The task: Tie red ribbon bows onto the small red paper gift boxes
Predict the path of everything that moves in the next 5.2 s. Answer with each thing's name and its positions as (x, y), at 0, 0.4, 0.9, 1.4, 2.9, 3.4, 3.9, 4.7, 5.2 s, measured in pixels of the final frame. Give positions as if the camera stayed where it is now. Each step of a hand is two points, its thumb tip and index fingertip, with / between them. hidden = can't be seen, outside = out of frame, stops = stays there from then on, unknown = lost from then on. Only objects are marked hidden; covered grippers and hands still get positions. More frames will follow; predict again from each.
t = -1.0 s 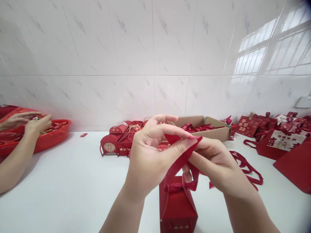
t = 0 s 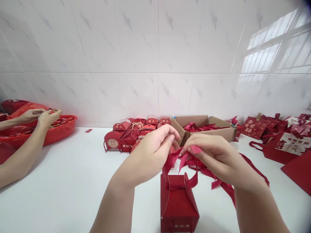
red satin bow ribbon: (181, 157) (179, 157) (178, 149) (181, 159) (185, 193) (189, 192) (182, 189) (174, 177) (176, 178)
left hand: (174, 136)/(179, 144) (174, 149)/(181, 140) (174, 149)/(177, 137) (147, 143)/(153, 141) (167, 185)/(166, 181) (184, 177)/(184, 181) (165, 184)/(157, 195) (176, 180)/(172, 176) (173, 181)/(167, 185)
right hand: (191, 149)/(185, 161) (189, 150)/(178, 151) (190, 147)/(175, 147) (208, 154)/(215, 171) (210, 201)/(210, 209) (185, 189)/(183, 187) (182, 187)/(178, 188) (176, 183)/(185, 196) (177, 185)/(183, 181)

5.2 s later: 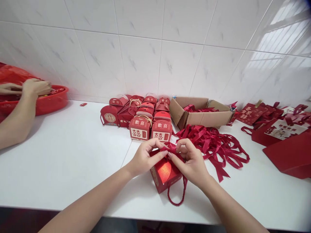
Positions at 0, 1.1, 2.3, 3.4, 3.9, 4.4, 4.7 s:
red gift box with rope handle: (166, 172) (164, 174) (165, 167) (167, 165) stops
left hand: (167, 151)/(161, 154) (165, 150)/(164, 147) (168, 149)/(168, 152) (163, 149)/(164, 153) (164, 149)/(167, 147) (167, 144)/(166, 148) (169, 143)/(168, 146)
right hand: (171, 154)/(176, 151) (169, 153)/(167, 161) (171, 152)/(168, 154) (173, 149)/(172, 149) (171, 148)/(174, 149) (173, 152)/(176, 151) (173, 153)/(176, 152)

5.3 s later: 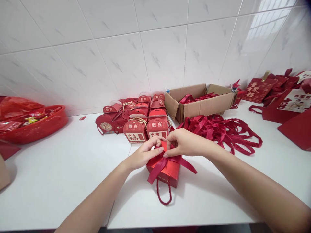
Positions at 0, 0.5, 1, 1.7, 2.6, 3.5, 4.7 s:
red satin bow ribbon: (164, 159) (165, 154) (167, 155) (168, 156) (169, 154) (164, 155) (170, 154)
left hand: (164, 146)/(161, 151) (165, 147)/(152, 150) (165, 152)/(147, 153) (166, 154)/(147, 154) (166, 153)/(146, 153) (161, 146)/(148, 151) (168, 152)/(166, 154)
right hand: (164, 157)/(176, 151) (168, 148)/(170, 151) (170, 149)/(172, 150) (173, 149)/(175, 150) (173, 143)/(179, 144) (174, 151)/(161, 156) (168, 143)/(170, 144)

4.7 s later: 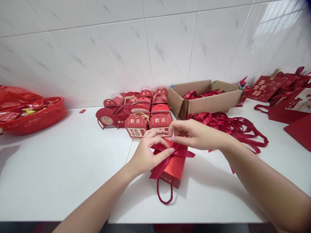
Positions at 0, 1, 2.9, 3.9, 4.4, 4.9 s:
red gift box with rope handle: (170, 166) (171, 165) outside outside stops
red satin bow ribbon: (173, 151) (175, 152) outside stops
long red satin ribbon: hidden hidden hidden (200, 93) outside hidden
left hand: (172, 149)/(169, 151) (173, 153)/(169, 157) (157, 132)/(159, 134) (153, 135)/(152, 128) (149, 111)/(150, 105) (153, 122)/(150, 106)
right hand: (173, 140)/(175, 140) (173, 135)/(172, 135) (300, 149)/outside (202, 93)/(203, 96) outside/(289, 28) unknown

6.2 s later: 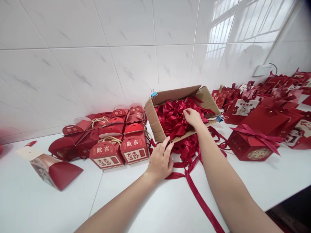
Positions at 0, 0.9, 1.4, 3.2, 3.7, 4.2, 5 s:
cardboard box of ribbons: (181, 115) (181, 115) (175, 114) (163, 117) stops
short red ribbon handle with metal tips: hidden hidden (177, 128) hidden hidden (129, 171) (139, 157)
bride-and-groom gift box: (51, 168) (51, 168) (51, 168) hidden (82, 162) (124, 162) (142, 159)

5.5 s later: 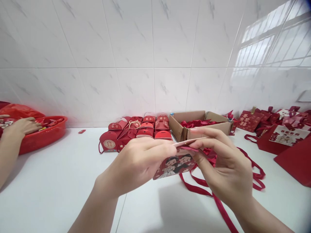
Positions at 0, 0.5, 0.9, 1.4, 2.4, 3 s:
short red ribbon handle with metal tips: (195, 151) (190, 143) (180, 151) (180, 135) (225, 159) (217, 163)
bride-and-groom gift box: (175, 162) (175, 164) (168, 164) (158, 164) (192, 163) (177, 152)
left hand: (164, 153)/(176, 162) (174, 152)/(175, 142) (173, 153)/(177, 153) (158, 134)/(150, 136) (182, 174)/(193, 194) (174, 164)/(185, 183)
right hand: (195, 150)/(192, 149) (191, 150)/(191, 145) (182, 153)/(180, 153) (203, 141)/(204, 133) (213, 154)/(210, 149) (209, 164)/(200, 160)

